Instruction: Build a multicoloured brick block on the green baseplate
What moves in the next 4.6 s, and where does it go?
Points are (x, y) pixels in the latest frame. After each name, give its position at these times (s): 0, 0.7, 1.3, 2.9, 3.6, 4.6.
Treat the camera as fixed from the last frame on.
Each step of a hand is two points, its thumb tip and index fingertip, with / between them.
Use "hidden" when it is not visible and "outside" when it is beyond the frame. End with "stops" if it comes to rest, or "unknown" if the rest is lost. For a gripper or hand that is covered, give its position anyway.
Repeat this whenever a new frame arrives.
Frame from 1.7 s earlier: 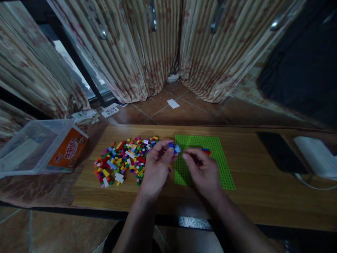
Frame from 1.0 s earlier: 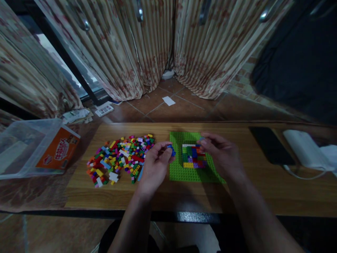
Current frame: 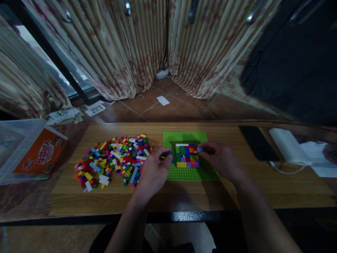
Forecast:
dark blue brick: (170, 154) (170, 154) (170, 153) (167, 153) (173, 155) (182, 158)
left hand: (171, 156)/(173, 151) (172, 157)/(173, 152) (171, 156)/(172, 151) (174, 153)/(172, 149) (171, 149)/(178, 147) (177, 156)/(178, 160)
right hand: (200, 151)/(198, 150) (197, 153)/(194, 148) (197, 142)/(196, 140) (204, 138)/(201, 137) (175, 159)/(171, 153) (191, 157)/(188, 150)

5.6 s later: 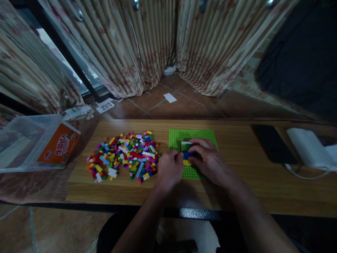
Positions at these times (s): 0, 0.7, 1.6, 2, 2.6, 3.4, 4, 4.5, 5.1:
left hand: (182, 154)/(183, 164) (181, 150)/(181, 161) (184, 153)/(183, 159) (177, 150)/(177, 160) (153, 139)/(155, 145) (105, 136)/(109, 139) (83, 142)/(80, 142) (41, 158)/(30, 157) (10, 171)/outside
right hand: (191, 157)/(188, 155) (192, 150)/(196, 137) (189, 150)/(191, 141) (199, 143)/(199, 138) (184, 151)/(190, 142) (176, 155)/(178, 145) (148, 163)/(148, 157) (137, 142)/(139, 138) (105, 163)/(104, 159)

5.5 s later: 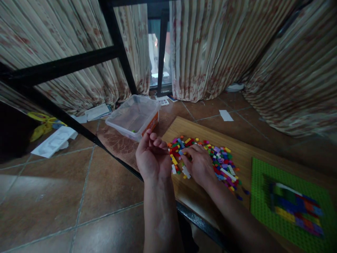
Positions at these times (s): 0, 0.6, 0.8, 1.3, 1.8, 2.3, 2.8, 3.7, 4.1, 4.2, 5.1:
dark green brick: hidden hidden hidden (224, 155) (269, 182) (305, 191) (296, 190) (306, 191) (325, 198) (324, 198) (315, 197)
red brick: hidden hidden hidden (216, 153) (264, 183) (300, 192) hidden hidden hidden hidden (272, 180)
left hand: (149, 134)/(149, 132) (149, 134)/(149, 132) (149, 134)/(149, 132) (211, 138)/(207, 142) (285, 180)/(265, 180) (315, 188)/(297, 190) (318, 197)/(291, 193) (229, 163)/(229, 168) (248, 165)/(247, 165) (258, 169)/(256, 171) (278, 185)/(279, 181)
right hand: (182, 155)/(182, 154) (183, 148)/(178, 143) (177, 149)/(173, 145) (218, 158)/(219, 152) (270, 186)/(266, 178) (304, 195)/(298, 186) (296, 196)/(290, 184) (312, 196)/(305, 187) (332, 205)/(327, 197) (334, 206)/(327, 197) (322, 204)/(314, 195)

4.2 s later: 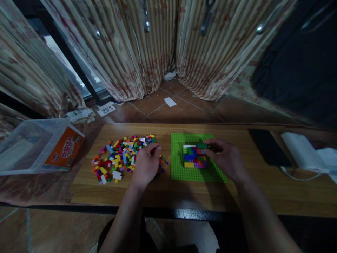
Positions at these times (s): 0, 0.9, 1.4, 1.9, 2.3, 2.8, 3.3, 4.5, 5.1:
dark green brick: (202, 146) (200, 147) (201, 147) (201, 148) (202, 145) (201, 144) (210, 140) (144, 148) (130, 148)
red brick: hidden (173, 150) (183, 149) (187, 150) (186, 150) hidden hidden hidden (185, 152)
left hand: (160, 148)/(164, 149) (177, 152)/(178, 148) (184, 151)/(185, 146) (187, 153)/(187, 148) (185, 149)/(183, 147) (185, 151)/(184, 148) (184, 147)/(185, 150) (140, 139)/(149, 146) (127, 141)/(133, 145)
right hand: (204, 149)/(203, 144) (202, 150)/(200, 146) (204, 150)/(201, 146) (205, 150)/(200, 146) (206, 147)/(202, 142) (203, 147)/(201, 142) (210, 144)/(211, 139) (173, 161)/(171, 159) (168, 167)/(164, 167)

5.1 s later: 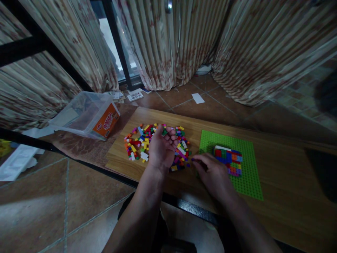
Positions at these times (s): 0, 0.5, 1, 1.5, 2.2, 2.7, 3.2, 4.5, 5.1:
dark green brick: (165, 132) (164, 132) (167, 131) (167, 131) (167, 131) (167, 132) (170, 131) (216, 142) (216, 145)
small dark purple brick: (192, 160) (190, 160) (201, 153) (221, 147) (220, 148) (219, 148) (220, 148) hidden hidden
left hand: (162, 125)/(170, 130) (162, 126)/(169, 129) (164, 126)/(172, 129) (164, 126)/(171, 129) (164, 126)/(171, 129) (165, 127)/(173, 129) (169, 125)/(176, 129) (223, 145)/(222, 151) (223, 147)/(222, 153)
right hand: (196, 162)/(191, 160) (193, 161)/(189, 162) (205, 155)/(199, 153) (221, 146)/(218, 147) (221, 147)/(218, 148) (221, 148)/(217, 148) (220, 147)/(217, 147) (223, 146)/(218, 145) (223, 147)/(218, 145)

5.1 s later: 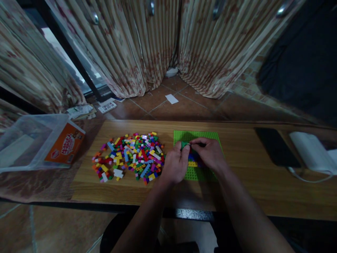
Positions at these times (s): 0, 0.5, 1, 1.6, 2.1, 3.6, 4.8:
dark green brick: (184, 145) (176, 146) (180, 148) (124, 140) (123, 139) (134, 140) (135, 140)
left hand: (189, 146)/(191, 152) (182, 143)/(185, 150) (185, 149)/(188, 157) (128, 136)/(135, 136) (130, 137)/(136, 137) (139, 137)/(145, 137) (141, 138)/(147, 137)
right hand: (192, 144)/(189, 144) (190, 148)/(187, 143) (187, 148)/(187, 145) (168, 150)/(164, 147) (161, 147)/(158, 150) (187, 146)/(187, 147) (190, 144)/(187, 145)

